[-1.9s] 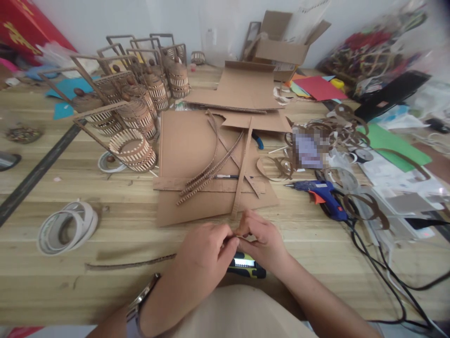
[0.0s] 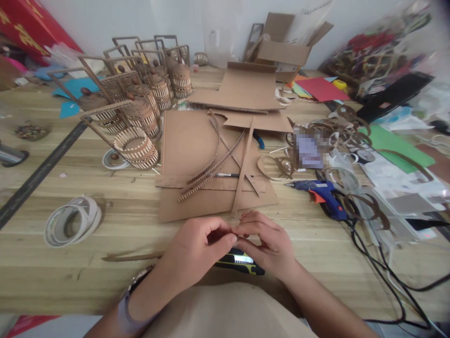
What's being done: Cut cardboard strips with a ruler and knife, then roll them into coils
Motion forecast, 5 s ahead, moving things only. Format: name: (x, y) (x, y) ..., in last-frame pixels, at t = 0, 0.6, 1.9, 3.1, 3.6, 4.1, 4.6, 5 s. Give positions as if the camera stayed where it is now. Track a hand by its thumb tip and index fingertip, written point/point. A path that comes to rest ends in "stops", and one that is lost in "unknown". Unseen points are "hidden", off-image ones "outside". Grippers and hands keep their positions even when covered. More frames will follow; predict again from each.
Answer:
long corrugated cardboard strip: (151, 256) (145, 265) (146, 260) (143, 271) (136, 275) stops

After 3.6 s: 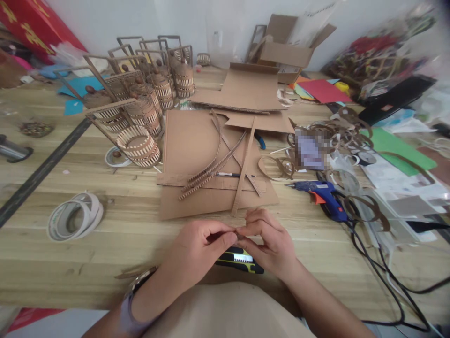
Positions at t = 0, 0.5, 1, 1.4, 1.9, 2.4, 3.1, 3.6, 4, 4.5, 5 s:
long corrugated cardboard strip: (138, 269) (138, 268) (138, 269) (139, 268) (139, 268) (141, 269) (153, 225) (157, 234) (157, 249) (196, 270) (185, 268)
left hand: (235, 234)/(243, 241) (232, 232)/(235, 241) (236, 234)/(242, 237) (235, 236)/(240, 243) (235, 232)/(239, 239) (234, 228)/(240, 236) (236, 226)/(242, 210) (231, 224)/(239, 220) (231, 222)/(241, 219) (230, 227)/(239, 228) (233, 230)/(247, 218)
right hand: (237, 236)/(236, 233) (234, 239)/(224, 225) (238, 236)/(236, 230) (234, 238)/(235, 235) (238, 235)/(226, 224) (237, 230)/(233, 227) (244, 222)/(238, 221) (241, 223)/(227, 221) (237, 222)/(226, 220) (237, 228)/(235, 227) (241, 229)/(231, 228)

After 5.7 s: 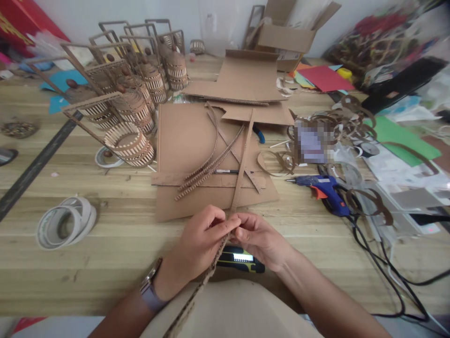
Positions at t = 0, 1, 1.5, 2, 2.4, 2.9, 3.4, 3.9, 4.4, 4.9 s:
long corrugated cardboard strip: (206, 279) (154, 263) (161, 282) (203, 269) (321, 213) (267, 203) (251, 212) (248, 213) (280, 218) (315, 254)
left hand: (227, 229)/(240, 227) (238, 236)/(243, 231) (241, 240)/(244, 233) (225, 226)/(227, 238) (225, 222)/(227, 229) (227, 231)/(234, 233) (229, 235)/(241, 229) (230, 237)/(242, 230) (228, 228)/(238, 209) unknown
right hand: (236, 231)/(230, 231) (236, 236)/(230, 234) (244, 241)/(229, 238) (219, 236)/(218, 223) (236, 219)/(232, 219) (239, 222)/(235, 221) (240, 226)/(238, 231) (241, 233)/(233, 241) (243, 237)/(232, 227) (228, 231)/(229, 222)

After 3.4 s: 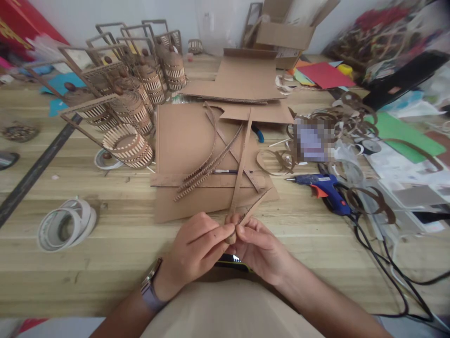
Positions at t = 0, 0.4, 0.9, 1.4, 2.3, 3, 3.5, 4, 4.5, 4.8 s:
long corrugated cardboard strip: (249, 212) (246, 214) (278, 219) (313, 254) (292, 232) (291, 262) (285, 241) (286, 273) (283, 256) (281, 257)
left hand: (226, 236)/(239, 230) (228, 238)/(239, 231) (226, 228)/(236, 209) unknown
right hand: (237, 227)/(235, 231) (238, 234)/(230, 242) (241, 238)/(230, 228) (226, 231)/(226, 223) (228, 261)/(224, 243) (227, 244)/(228, 230) (228, 263)/(220, 240) (228, 255)/(237, 244) (231, 245)/(242, 247) (229, 256)/(239, 254)

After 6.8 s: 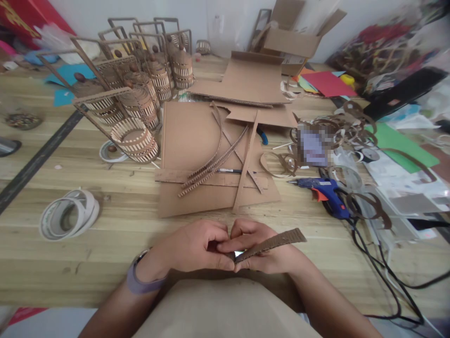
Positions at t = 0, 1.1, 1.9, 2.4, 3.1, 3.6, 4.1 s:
long corrugated cardboard strip: (262, 248) (271, 245) (269, 241) (258, 242) (249, 252) (254, 239) (242, 239)
left hand: (242, 270)/(223, 264) (242, 241)/(232, 244) (249, 252)/(237, 243) (242, 244)/(231, 245) (240, 272)/(223, 264) (252, 256)/(244, 245) (242, 236)/(228, 245)
right hand: (233, 273)/(218, 253) (240, 250)/(244, 245) (237, 250)/(235, 233) (241, 251)/(248, 244) (237, 277)/(218, 254) (243, 252)/(241, 231) (242, 249)/(244, 240)

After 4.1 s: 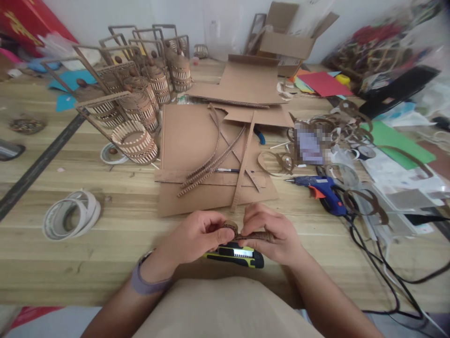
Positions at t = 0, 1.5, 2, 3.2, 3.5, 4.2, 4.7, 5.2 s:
long corrugated cardboard strip: (239, 235) (234, 232) (230, 244) (230, 216) (230, 220) (233, 226) (236, 235) (238, 238)
black power cord: (378, 269) (378, 269) (378, 269) (378, 269) (378, 269) (378, 269) (378, 269) (371, 279)
left hand: (239, 232)/(225, 242) (234, 230)/(225, 240) (234, 251)/(228, 256) (235, 219)/(234, 208) (229, 221)/(234, 214) (230, 226)/(231, 227) (232, 233)/(233, 233) (228, 234)/(234, 232)
right hand: (238, 245)/(241, 235) (235, 241)/(244, 239) (230, 262)/(224, 240) (237, 215)/(230, 215) (240, 217)/(237, 222) (265, 213)/(264, 220) (320, 204)/(320, 206) (341, 206)/(344, 202)

